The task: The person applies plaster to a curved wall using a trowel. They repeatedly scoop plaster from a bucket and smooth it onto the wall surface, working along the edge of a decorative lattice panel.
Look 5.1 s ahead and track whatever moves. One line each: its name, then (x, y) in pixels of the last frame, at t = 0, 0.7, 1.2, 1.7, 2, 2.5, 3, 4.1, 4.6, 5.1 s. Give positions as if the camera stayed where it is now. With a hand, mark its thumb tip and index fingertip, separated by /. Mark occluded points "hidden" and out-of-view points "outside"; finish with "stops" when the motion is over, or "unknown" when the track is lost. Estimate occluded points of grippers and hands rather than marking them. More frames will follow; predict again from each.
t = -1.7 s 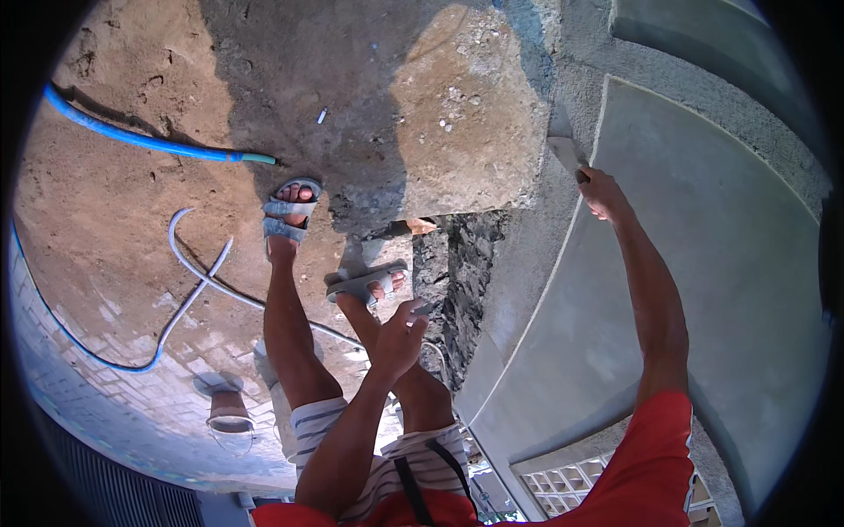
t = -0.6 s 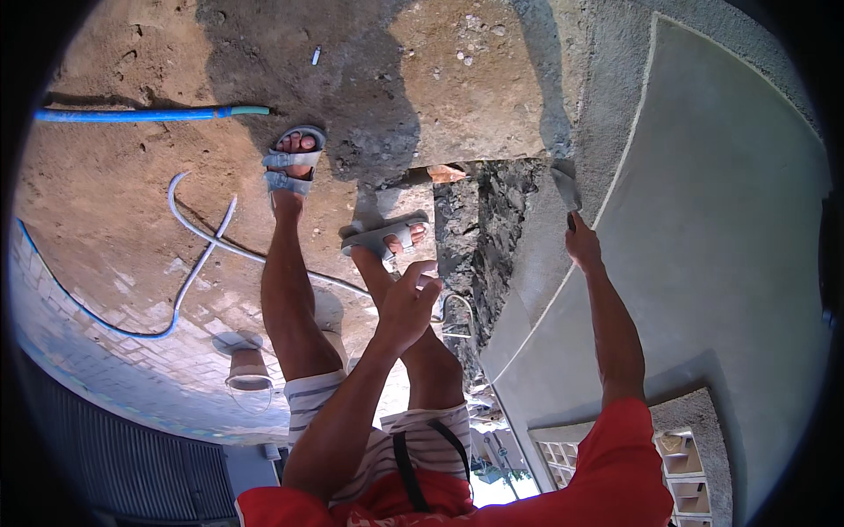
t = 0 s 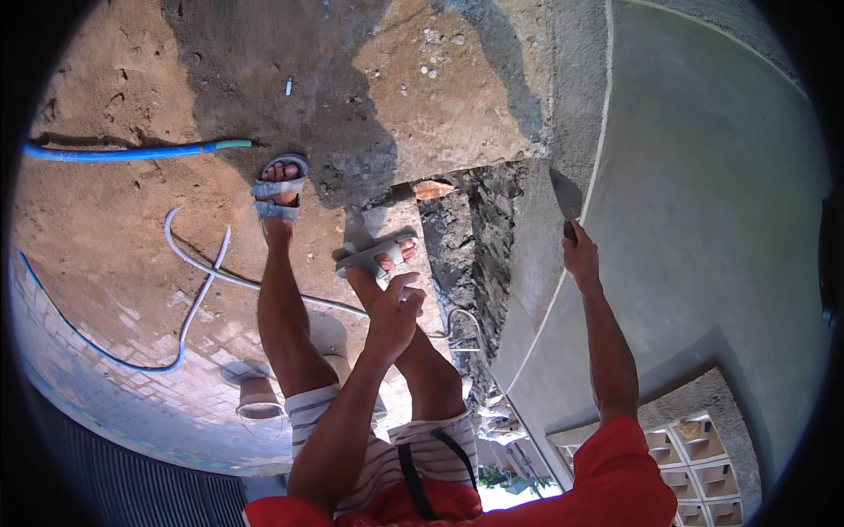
pointed steel trowel with dark handle: (568, 203) (558, 110) (559, 100) (576, 88) (577, 79) (573, 51) (559, 23) outside (583, 23) (574, 34)
left hand: (419, 294)/(416, 279) (412, 301)/(405, 288) (406, 297)/(399, 285) (412, 293)/(404, 282) (417, 290)/(407, 277) (418, 283)/(408, 270) (419, 277)/(411, 264) stops
right hand: (567, 236)/(576, 214) (538, 151)/(557, 141) (531, 141)/(550, 133) (537, 128)/(556, 121) (532, 114)/(550, 109) (531, 88)/(549, 85) (535, 59)/(554, 58) (531, 36)/(548, 36) (536, 62)/(551, 61) (540, 75)/(554, 73)

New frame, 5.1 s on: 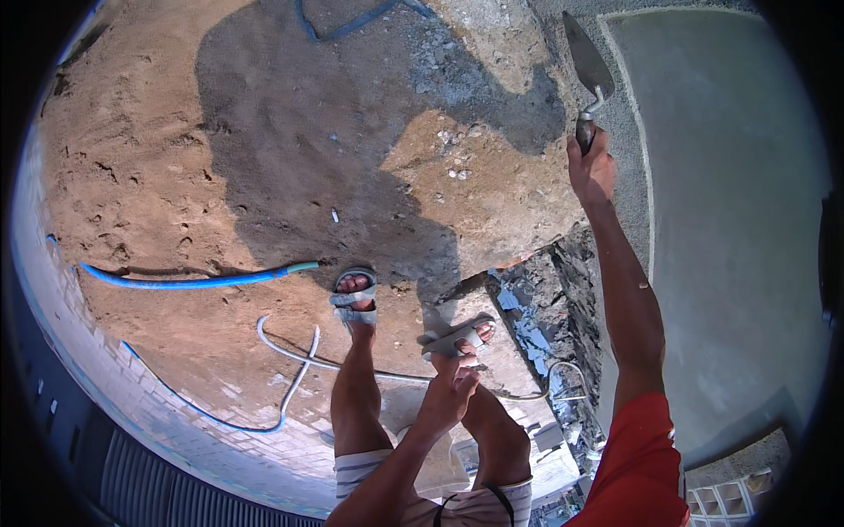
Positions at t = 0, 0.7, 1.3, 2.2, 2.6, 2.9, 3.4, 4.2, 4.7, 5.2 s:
pointed steel trowel with dark handle: (592, 76) (617, 125) (601, 155) (610, 193) (611, 210) (616, 216) (613, 218) (606, 194) (601, 233) (584, 243)
right hand: (573, 139)/(587, 129) (585, 185)/(600, 175) (595, 210)/(607, 199) (595, 247)/(607, 237) (594, 259)/(606, 251) (597, 263)/(610, 255) (598, 270)/(609, 263) (593, 251)/(606, 240) (571, 275)/(585, 265) (554, 283)/(568, 277)

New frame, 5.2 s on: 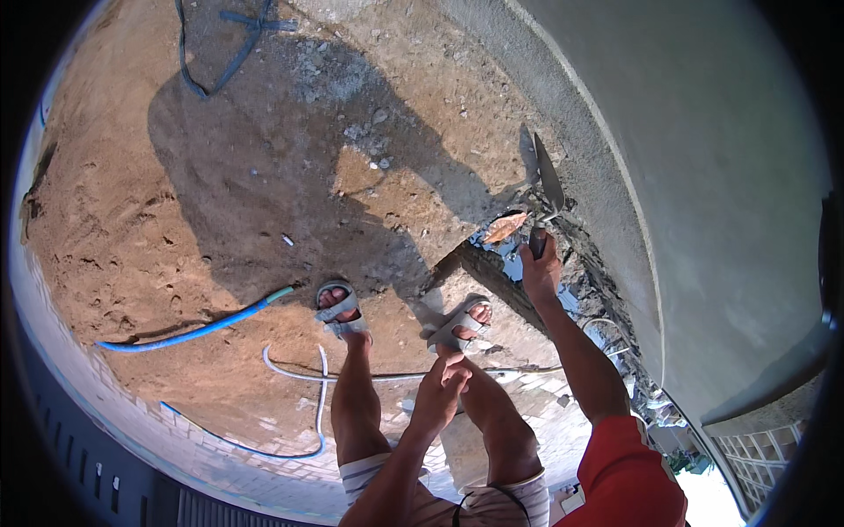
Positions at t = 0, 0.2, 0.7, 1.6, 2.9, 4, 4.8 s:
pointed steel trowel with dark handle: (551, 191) (514, 156) (505, 81) (429, 48) (423, 18) outside outside
left hand: (465, 371)/(462, 358) (462, 370)/(460, 356) (463, 369)/(462, 355) (461, 367)/(459, 353) (457, 366)/(457, 351) (439, 356)/(439, 337) (436, 359)/(437, 339)
right hand: (529, 243)/(545, 233) (525, 232)/(539, 211) (506, 146)/(521, 131) (465, 116)/(481, 102) (433, 81)/(453, 69) outside (395, 19)/(423, 11)

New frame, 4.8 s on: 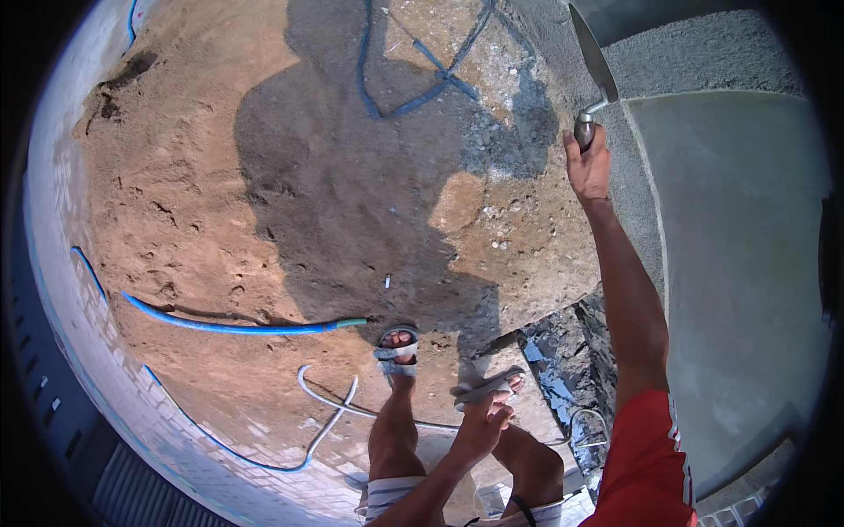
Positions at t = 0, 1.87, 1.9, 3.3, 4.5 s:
pointed steel trowel with dark handle: (600, 76) (559, 80) (558, 72) (577, 87) (617, 191)
right hand: (565, 136)/(581, 135) (563, 141)/(570, 136) (560, 135)/(572, 131) (563, 136)/(579, 136) (598, 248)/(611, 243)

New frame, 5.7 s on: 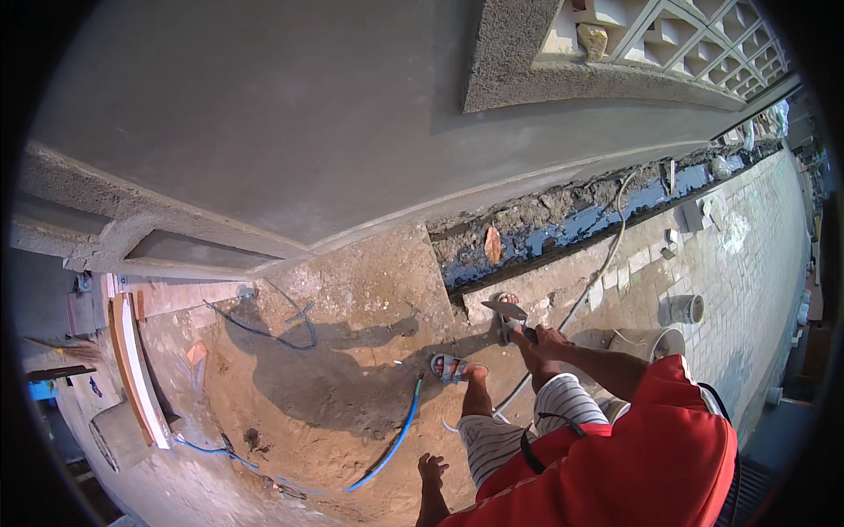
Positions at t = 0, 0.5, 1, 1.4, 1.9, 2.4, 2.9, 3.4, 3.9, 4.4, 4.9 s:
pointed steel trowel with dark handle: (510, 314) (589, 357) (640, 392) (633, 429) (658, 419) (659, 377) (633, 362) stops
left hand: (430, 455)/(428, 451) (393, 428)/(395, 427) (445, 426)/(441, 423) (491, 354)/(481, 349) (582, 327)/(576, 324) (599, 370)/(589, 367) (631, 282)/(622, 280) (665, 300)/(659, 300) (681, 308)/(676, 300) (680, 307)/(676, 300) (676, 298)/(673, 293)
right hand: (528, 347)/(537, 337) (592, 382)/(595, 388) (634, 412)/(633, 416) (628, 439)/(624, 443) (656, 432)/(651, 434) (661, 395)/(657, 396) (635, 381)/(631, 381) (632, 420)/(629, 420) (639, 440)/(629, 443) (680, 397)/(668, 402) (679, 408)/(667, 411)

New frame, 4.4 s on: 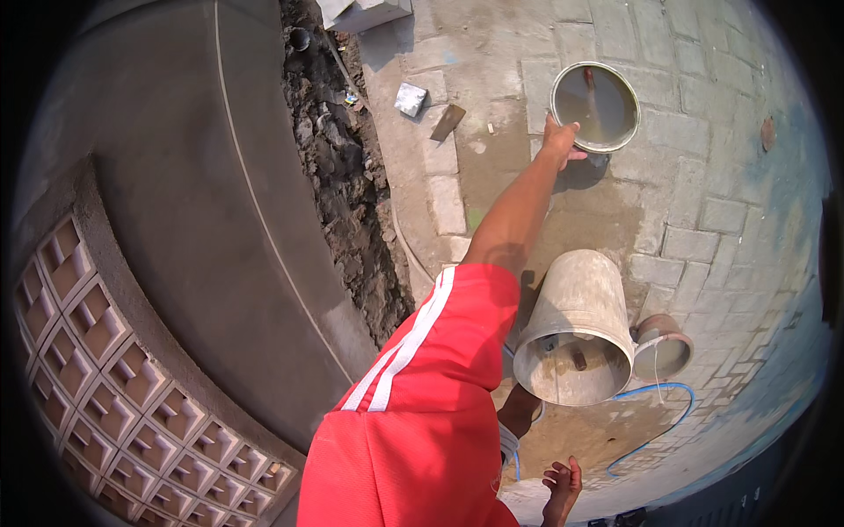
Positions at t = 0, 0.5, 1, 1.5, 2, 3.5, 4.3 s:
small white bucket: (593, 109) (565, 136) (429, 293) (381, 408) (393, 434) (446, 478) (454, 482)
paintbrush with red-tipped handle: (591, 91) (560, 118) (395, 306) (357, 429) (372, 449) (429, 492) (439, 491)
left hand: (579, 127)/(566, 113) (541, 165)/(535, 145) (427, 324)/(425, 297) (401, 417)/(402, 401) (411, 444)/(408, 429) (458, 481)/(454, 466) (463, 486)/(455, 472)
right hand: (566, 469)/(571, 458) (577, 476)/(582, 463) (624, 453)/(637, 436) (648, 462)/(660, 445) (624, 488)/(638, 469) (464, 521)/(457, 509) (449, 475)/(457, 466)

